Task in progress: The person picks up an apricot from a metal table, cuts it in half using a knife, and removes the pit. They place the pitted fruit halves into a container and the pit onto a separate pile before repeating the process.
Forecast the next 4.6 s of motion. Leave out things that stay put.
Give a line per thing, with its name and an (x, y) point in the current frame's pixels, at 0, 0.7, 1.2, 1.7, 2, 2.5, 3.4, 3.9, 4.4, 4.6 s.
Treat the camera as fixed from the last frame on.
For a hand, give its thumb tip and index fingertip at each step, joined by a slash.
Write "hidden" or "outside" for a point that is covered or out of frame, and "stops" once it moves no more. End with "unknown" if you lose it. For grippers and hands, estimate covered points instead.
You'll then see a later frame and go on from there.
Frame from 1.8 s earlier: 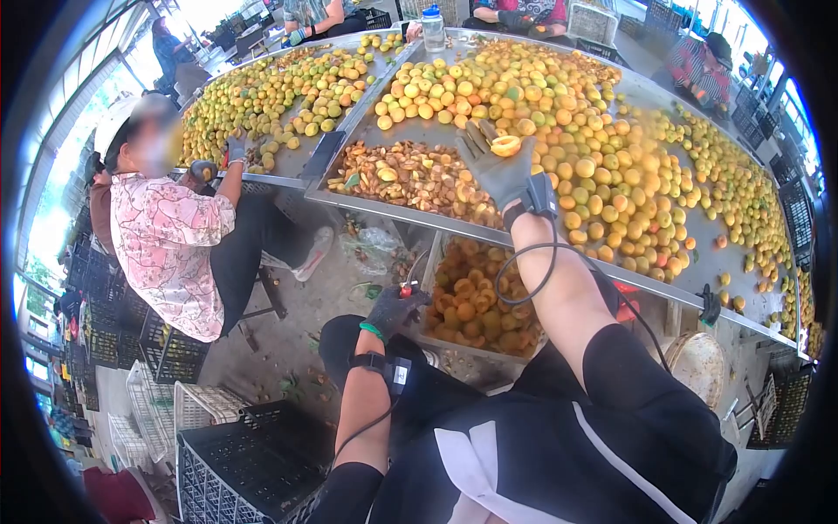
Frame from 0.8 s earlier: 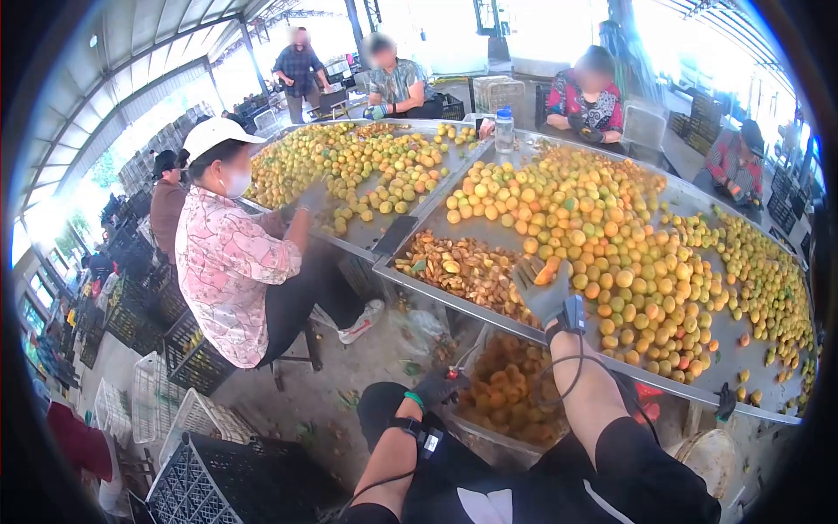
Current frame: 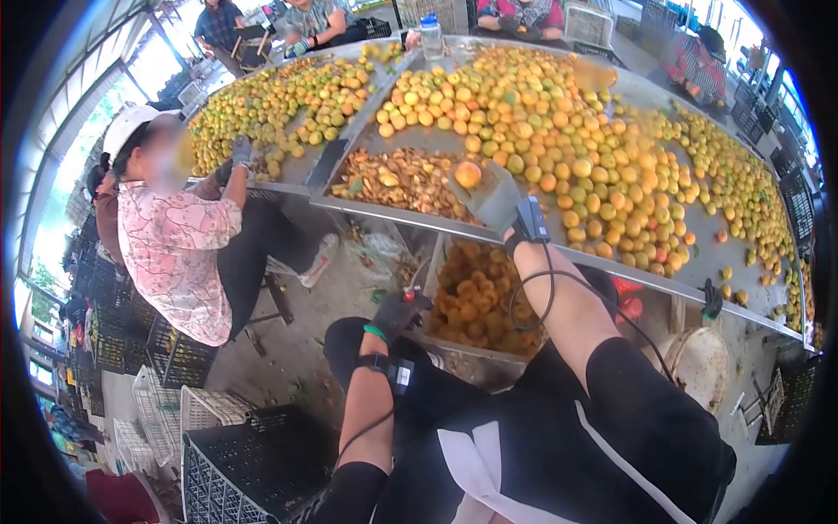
curved knife with red handle: (410, 292) (392, 300) (401, 326) (405, 332) (406, 337) (388, 321) (315, 294) (337, 289) (344, 281) (347, 281)
orange-red apricot half: (467, 174) (440, 248) (416, 287) (414, 298) (413, 303) (402, 308) (432, 242) (430, 179) stops
left hand: (426, 300)/(428, 304) (411, 301)/(409, 293) (422, 327)/(424, 325) (417, 331)/(404, 322) (416, 334)/(404, 325) (381, 328)/(376, 315) (327, 285)/(334, 274) (350, 282)/(357, 275) (360, 277)/(366, 271) (360, 276)/(366, 271)
right hand: (491, 162)/(470, 161) (450, 226)/(427, 236) (432, 265)/(401, 271) (432, 284)/(407, 276) (428, 294)/(405, 281) (421, 293)/(394, 289) (443, 219)/(415, 230) (449, 161)/(423, 167) (438, 180)/(439, 174) (438, 179)/(439, 176)

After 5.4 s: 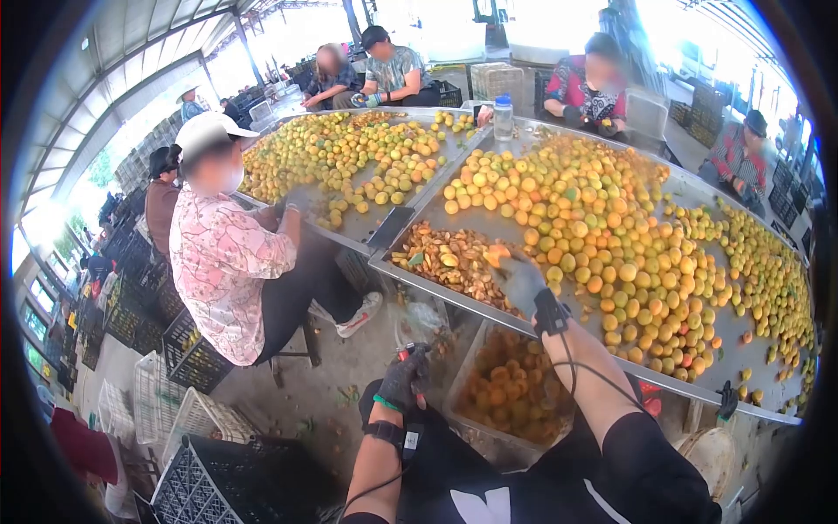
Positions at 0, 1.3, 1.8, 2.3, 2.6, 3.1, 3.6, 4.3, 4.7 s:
curved knife with red handle: (403, 352) (407, 364) (441, 392) (477, 423) (459, 409) (449, 409) (438, 399) (433, 397) (433, 369)
orange-red apricot half: (496, 255) (514, 301) (510, 338) (509, 397) (508, 401) (505, 407) (520, 414) hidden hidden
left hand: (420, 351)/(426, 348) (424, 365)/(428, 364) (460, 396)/(467, 396) (495, 433)/(495, 436) (482, 415)/(480, 422) (471, 417)/(467, 416) (458, 403)/(451, 406) (439, 388)/(452, 397) (439, 364)/(451, 373)
right hand: (501, 259)/(497, 247) (523, 296)/(513, 293) (523, 341)/(511, 328) (519, 400)/(505, 387) (520, 405)/(508, 391) (519, 410)/(506, 397) (537, 417)/(523, 401) (591, 413)/(583, 401) (551, 425)/(544, 418)

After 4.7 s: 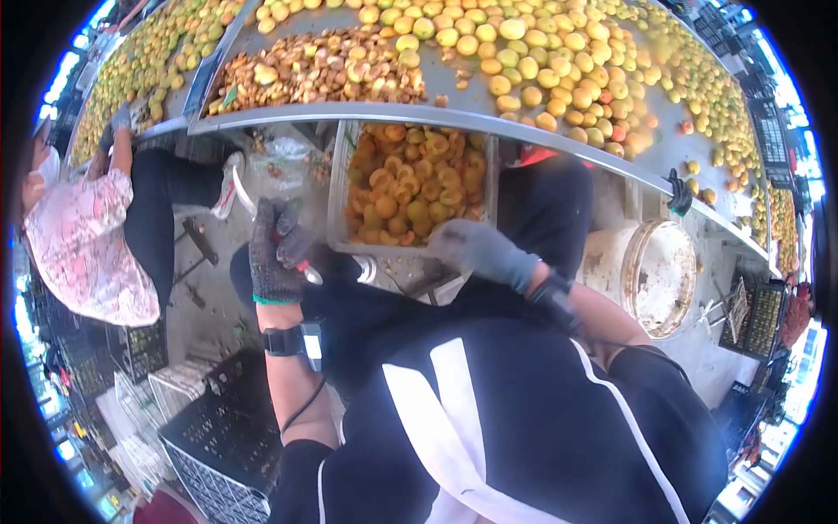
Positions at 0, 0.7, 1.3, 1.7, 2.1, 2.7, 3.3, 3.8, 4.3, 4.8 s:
curved knife with red handle: (257, 216) (266, 173) (304, 149) (303, 148) (307, 149) (403, 212) (444, 258) (444, 270) (450, 272) (457, 282)
yellow apricot: hidden hidden hidden hidden hidden hidden (473, 252) (471, 266) (474, 265) (484, 272)
left hand: (264, 206)/(281, 211) (275, 162)/(284, 169) (323, 144)/(326, 154) (324, 145)/(328, 153) (329, 146)/(331, 155) (433, 242)/(426, 231) (446, 292)/(435, 271) (448, 308)/(441, 275) (446, 297)/(442, 265) (469, 316)/(458, 273)
right hand: (452, 232)/(439, 224) (487, 31)/(490, 17) (430, 34)/(434, 10) (431, 25)/(424, 9) (431, 43)/(430, 23) (419, 206)/(401, 194) (454, 284)/(454, 235) (455, 299)/(449, 253) (459, 291)/(462, 251) (472, 304)/(464, 261)

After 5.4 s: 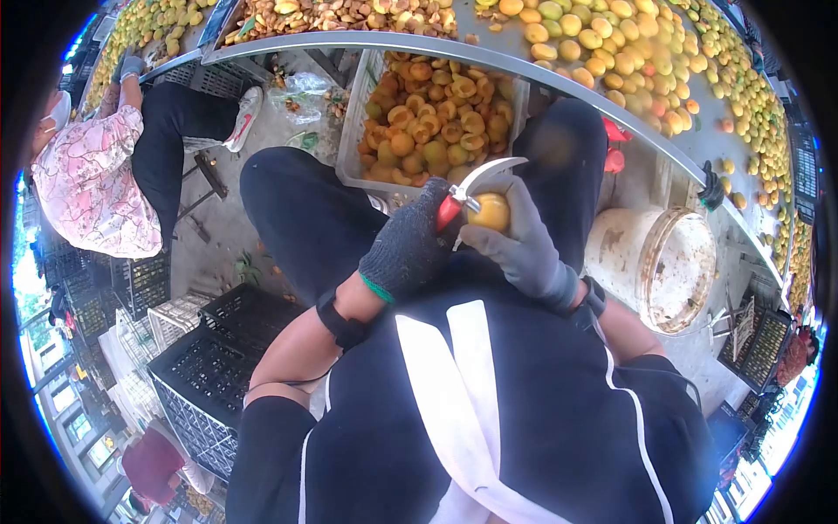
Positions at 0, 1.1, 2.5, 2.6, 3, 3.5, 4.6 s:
curved knife with red handle: (457, 199) (475, 186) (373, 125) (411, 152) (439, 224) (428, 189) (419, 192)
yellow apricot: (488, 212) (508, 189) (524, 166) (523, 168) (525, 190) (521, 166) (506, 163)
left hand: (458, 224)/(448, 196) (475, 231)/(462, 186) (408, 170)/(395, 143) (433, 186)/(418, 150) (462, 257)/(448, 220) (437, 198)/(449, 214) (424, 199)/(436, 217)
right hand: (465, 238)/(474, 200) (484, 196)/(478, 179) (541, 163)/(511, 130) (538, 178)/(508, 136) (506, 224)/(506, 162) (550, 159)/(492, 129) (539, 158)/(490, 128)

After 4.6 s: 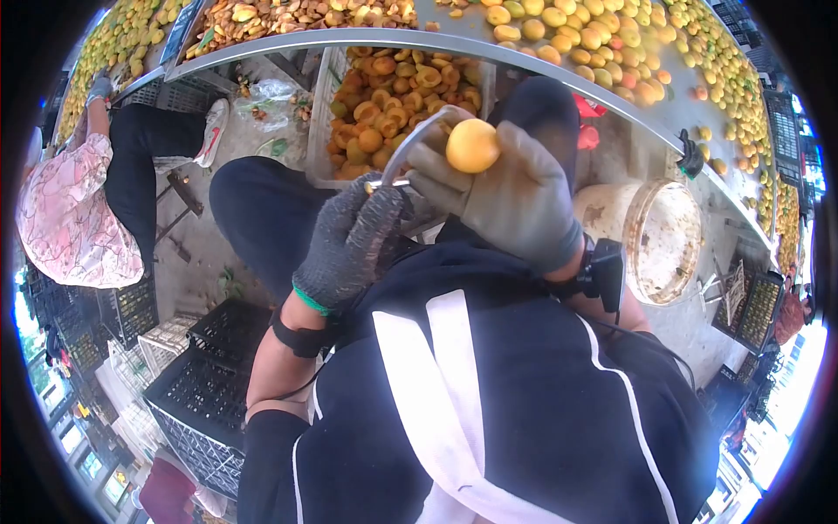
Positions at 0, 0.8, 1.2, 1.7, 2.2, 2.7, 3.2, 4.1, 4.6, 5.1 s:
curved knife with red handle: (385, 186) (403, 224) (407, 236) (406, 223) (405, 209) (406, 185) (403, 157) (391, 185) (305, 185) (372, 223)
yellow apricot: (473, 145) (479, 189) (481, 201) (467, 197) (455, 187) (443, 155) (419, 131) (400, 161) (466, 128) (461, 198)
left hand: (390, 192)/(406, 211) (419, 246)/(423, 221) (434, 248)/(433, 211) (422, 235)/(411, 219) (427, 222)/(420, 204) (441, 214)/(436, 189) (429, 179)/(421, 155) (407, 199)/(396, 173) (347, 203)/(344, 191) (398, 237)/(395, 210)
right hand: (506, 137)/(453, 111) (465, 222)/(448, 163) (467, 241)/(455, 183) (450, 233)/(441, 183) (433, 222)/(424, 169) (437, 180)/(407, 122) (430, 140)/(396, 96) (425, 159)/(382, 131) (478, 147)/(453, 100) (434, 231)/(434, 173)

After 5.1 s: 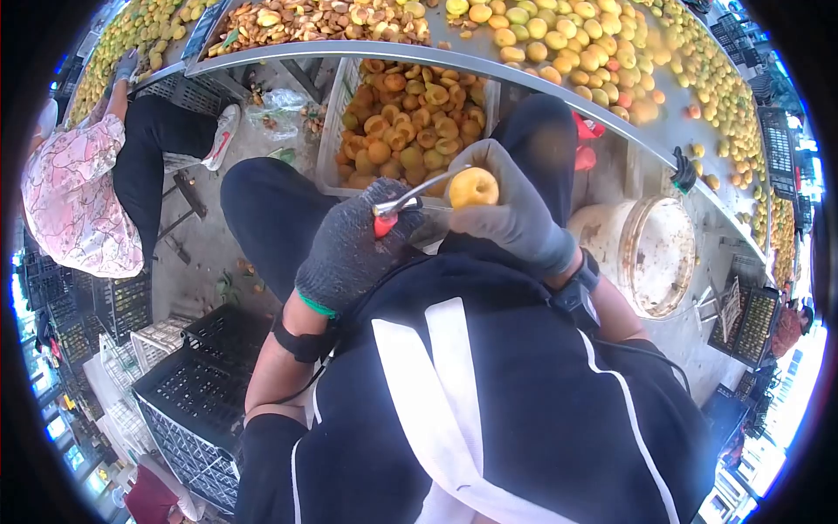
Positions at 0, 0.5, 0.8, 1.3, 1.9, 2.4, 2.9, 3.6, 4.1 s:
curved knife with red handle: (388, 214) (400, 229) (398, 230) (404, 234) (407, 199) (396, 182) (400, 193) (339, 207) (368, 185)
yellow apricot: (473, 190) (464, 188) (466, 188) (460, 195) (439, 163) (416, 157) (423, 168) (453, 149) (409, 186)
left hand: (411, 227)/(410, 203) (412, 239)/(410, 207) (410, 235)/(411, 209) (415, 239)/(422, 212) (428, 213)/(422, 193) (407, 194)/(398, 180) (401, 198)/(396, 173) (388, 219)/(371, 167) (420, 199)/(395, 145)
right hand: (447, 219)/(448, 169) (436, 234)/(439, 173) (440, 233)/(440, 175) (426, 236)/(431, 177) (435, 179)/(411, 142) (430, 144)/(400, 124) (419, 167)/(411, 137) (445, 172)/(442, 120) (420, 210)/(406, 159)

